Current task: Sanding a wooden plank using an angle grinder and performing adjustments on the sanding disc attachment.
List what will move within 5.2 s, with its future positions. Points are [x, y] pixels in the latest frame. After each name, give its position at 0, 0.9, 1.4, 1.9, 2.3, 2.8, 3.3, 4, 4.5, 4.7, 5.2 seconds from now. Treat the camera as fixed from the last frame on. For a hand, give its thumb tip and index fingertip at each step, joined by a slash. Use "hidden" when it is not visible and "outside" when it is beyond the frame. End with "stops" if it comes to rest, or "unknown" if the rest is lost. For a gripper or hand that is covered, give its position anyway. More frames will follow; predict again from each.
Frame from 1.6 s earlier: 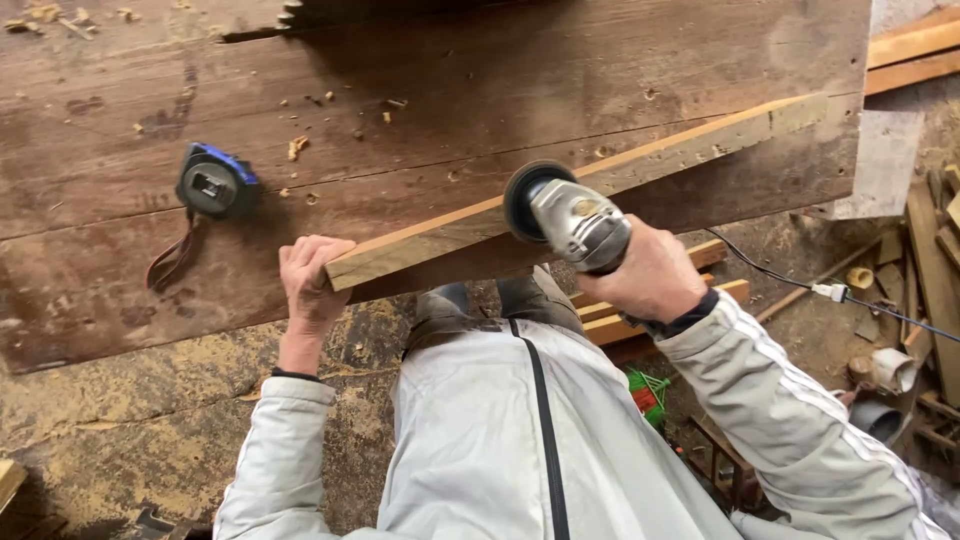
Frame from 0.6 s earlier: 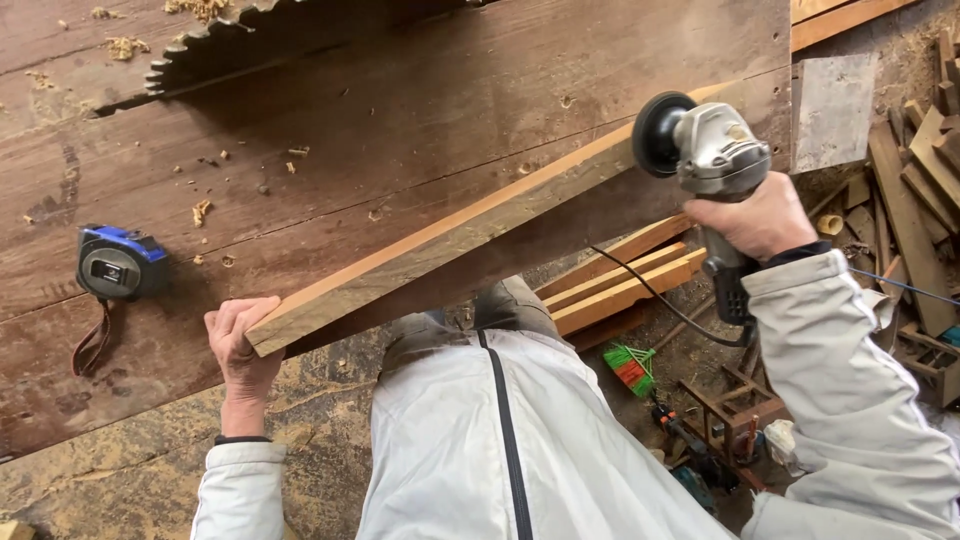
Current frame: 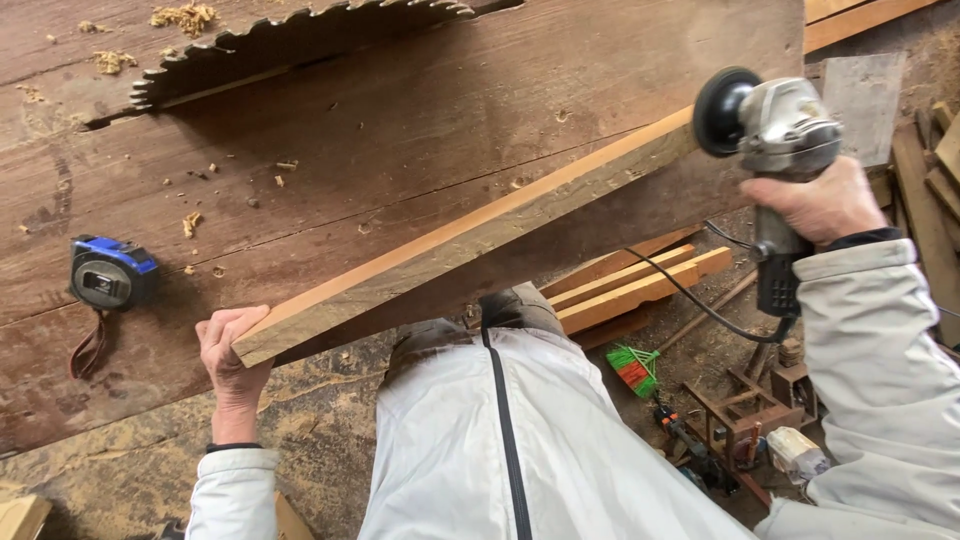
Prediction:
long wooden plank: [492, 222] [481, 222] [458, 241] [493, 220] [500, 213] [483, 208] [486, 213] [445, 197] [447, 194] [480, 182] [476, 188]
angle grinder with sanding disc: [786, 150] [524, 239] [288, 367] [502, 275] [784, 157] [776, 265] [733, 311] [712, 332] [697, 326] [651, 313] [350, 358]
left hand: [277, 315]/[261, 313] [265, 323]/[263, 313] [256, 319]/[250, 325] [266, 320]/[262, 312] [277, 316]/[266, 311] [285, 395]/[272, 387] [313, 370]/[283, 345] [263, 396]/[227, 359] [270, 380]/[249, 349] [294, 355]/[280, 328] [313, 324]/[290, 312]
right hand: [747, 190]/[767, 178] [509, 286]/[528, 260] [300, 420]/[337, 361] [481, 329]/[521, 290] [742, 183]/[768, 150] [744, 277]/[742, 284] [690, 326]/[701, 321] [672, 350]/[683, 336] [661, 348]/[675, 335] [615, 344]/[632, 327] [362, 415]/[394, 350]

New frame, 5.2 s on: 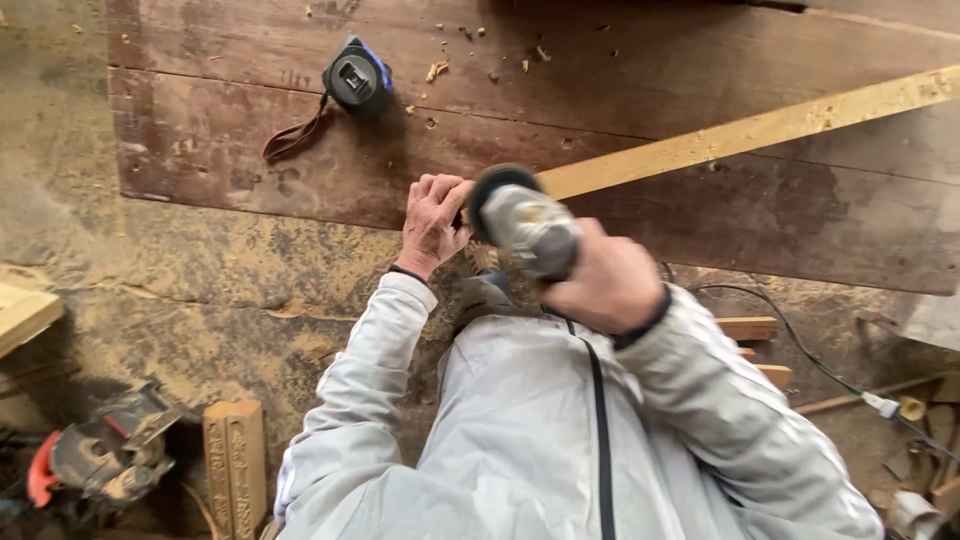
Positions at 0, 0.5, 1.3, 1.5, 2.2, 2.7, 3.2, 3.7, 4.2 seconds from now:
long wooden plank: [708, 144] [742, 136] [736, 136] [735, 133] [722, 140] [725, 140] [733, 133] [724, 136] [732, 142]
angle grinder with sanding disc: [537, 235] [723, 176] [779, 156] [692, 166] [535, 228] [810, 171] [680, 166] [557, 218] [853, 140]
left hand: [475, 214]/[475, 188] [483, 213]/[482, 185] [481, 213]/[480, 186] [483, 213]/[480, 187] [467, 217]/[477, 188] [483, 208]/[480, 185] [481, 212]/[480, 185] [482, 221]/[478, 179] [532, 214]/[528, 187]
right hand: [528, 289]/[573, 250] [685, 228]/[727, 204] [740, 202]/[755, 199] [644, 215]/[686, 192] [528, 280]/[575, 247] [765, 214]/[783, 215] [635, 216]/[673, 193] [555, 270]/[595, 236] [812, 191]/[854, 176]

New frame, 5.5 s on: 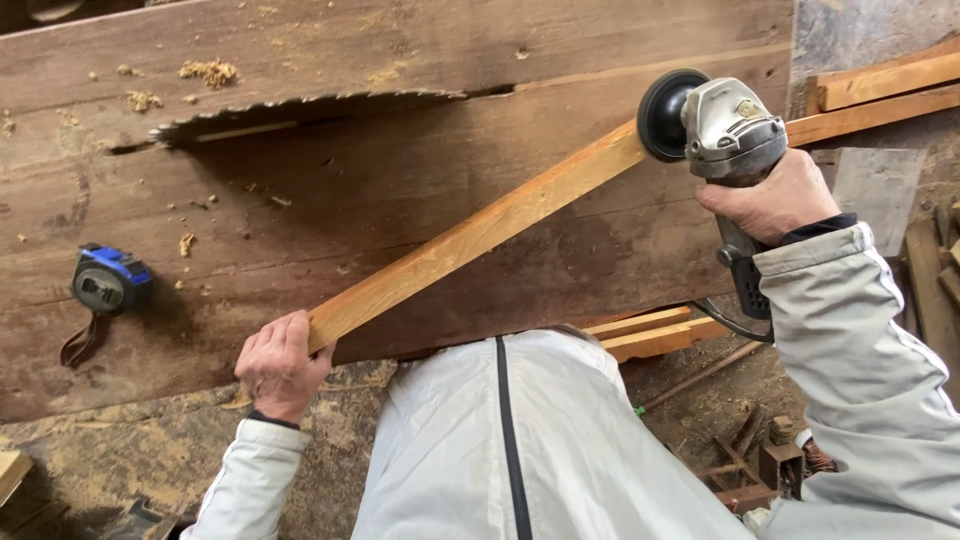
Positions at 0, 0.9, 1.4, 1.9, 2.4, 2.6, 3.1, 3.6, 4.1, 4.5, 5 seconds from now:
long wooden plank: [518, 210] [501, 217] [508, 215] [509, 221] [514, 220] [512, 217] [512, 216] [501, 213] stops
angle grinder with sanding disc: [735, 145] [429, 290] [595, 225] [709, 164] [766, 141] [782, 145] [591, 203] [410, 309] [604, 219] [729, 154] [590, 214]
right hand: [704, 192]/[722, 197] [421, 344]/[468, 301] [562, 274]/[603, 254] [675, 210]/[694, 207] [725, 181]/[745, 174] [742, 182]/[765, 175] [570, 256]/[580, 240] [413, 365]/[454, 322] [564, 268]/[602, 253] [689, 197]/[712, 184] [568, 260]/[586, 253]

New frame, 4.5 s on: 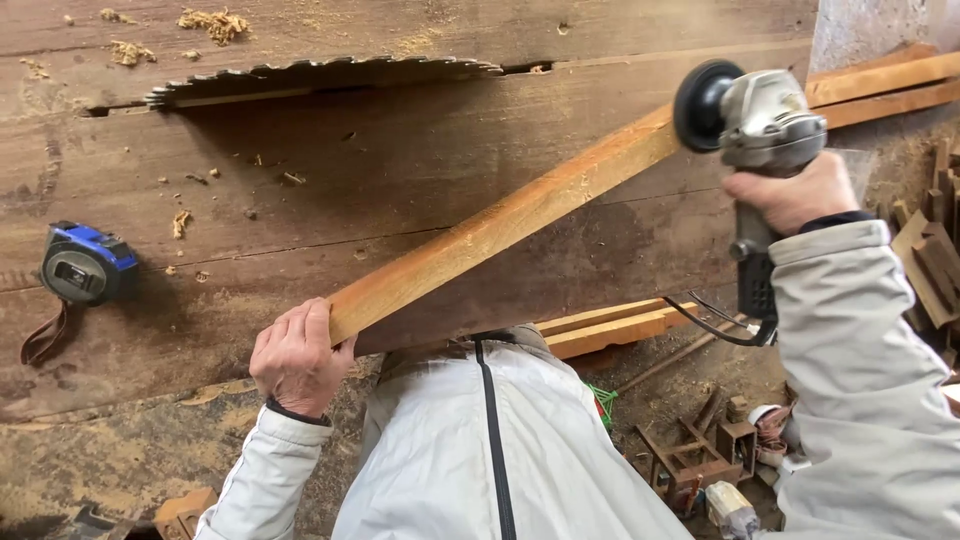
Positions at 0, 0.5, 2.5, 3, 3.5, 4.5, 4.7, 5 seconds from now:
long wooden plank: [525, 207] [548, 188] [532, 193] [519, 182] [510, 166] [476, 183] stops
angle grinder with sanding disc: [768, 143] [637, 198] [679, 199] [726, 275] [760, 331] [701, 366] [735, 352] [783, 339]
left hand: [342, 321]/[323, 306] [339, 324]/[325, 311] [288, 349]/[268, 332] [304, 338]/[270, 325] [290, 373]/[308, 384] [587, 443]/[586, 374] [589, 412]/[616, 378] [662, 459]/[666, 357]
right hand: [726, 184]/[746, 171] [610, 246]/[629, 238] [652, 247]/[674, 214] unknown

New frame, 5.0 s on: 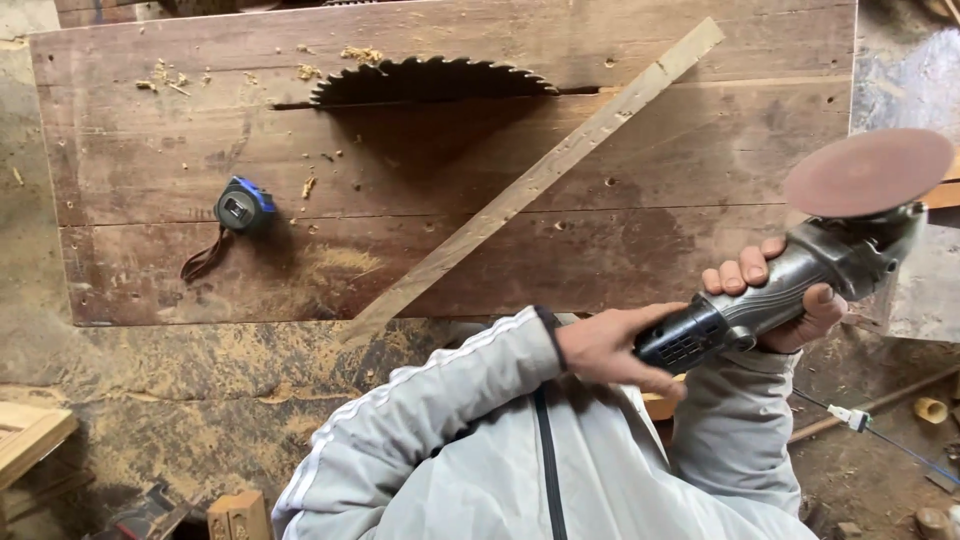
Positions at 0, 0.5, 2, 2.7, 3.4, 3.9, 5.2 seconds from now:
long wooden plank: [537, 177] [537, 177] [465, 221] [481, 194] stops
angle grinder with sanding disc: [795, 273] [710, 198] [781, 171] [684, 229] [667, 236] [676, 235] [704, 215]
left hand: [677, 386]/[693, 314] [662, 303]/[653, 228] [391, 264]/[375, 237] [499, 267]/[482, 236] [517, 252]/[510, 226] [539, 229]/[531, 197] [677, 211]/[657, 168]
right hand: [818, 291]/[772, 250] [674, 200]/[695, 196] [754, 185]/[767, 177] [690, 265]/[700, 220] [667, 267]/[689, 226] [666, 263]/[692, 227] [706, 194]/[704, 168]

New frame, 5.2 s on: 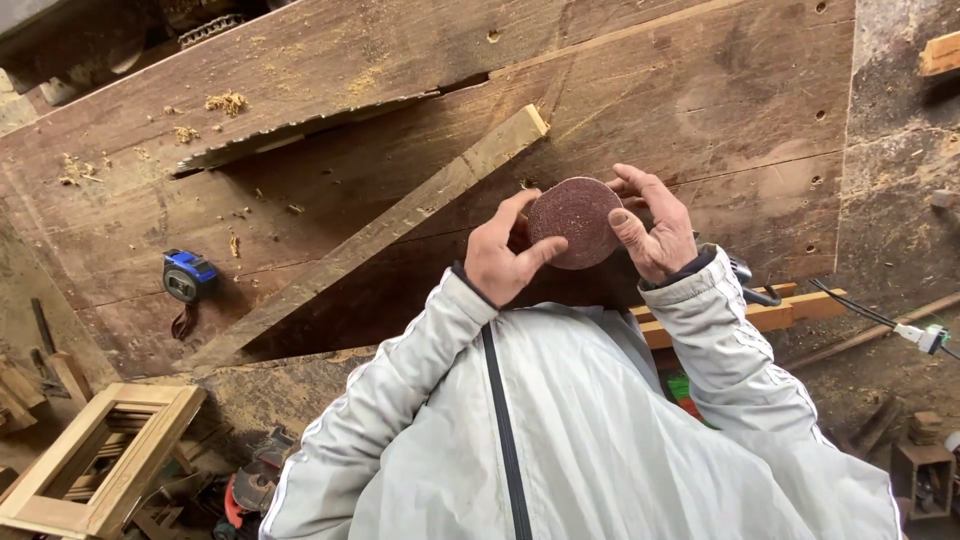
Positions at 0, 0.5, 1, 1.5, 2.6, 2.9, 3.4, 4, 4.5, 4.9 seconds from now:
angle grinder with sanding disc: [607, 240] [613, 248] [561, 281] [553, 278] [548, 280] stops
left hand: [568, 246]/[543, 193] [544, 233]/[534, 181] [491, 223]/[500, 213] [518, 240]/[516, 236] [495, 246]/[499, 237] [496, 241]/[499, 238] [492, 241]/[498, 234] [505, 241]/[508, 239] [512, 227]/[513, 237] [514, 238]/[512, 237]
right hand: [609, 211]/[616, 165] [616, 272]/[609, 199] [541, 246]/[534, 218] [527, 242]/[524, 228] [508, 256]/[507, 238] [504, 248]/[507, 240] [520, 244]/[519, 241] [516, 250]/[522, 240] [525, 228]/[528, 235] [532, 243]/[535, 231]

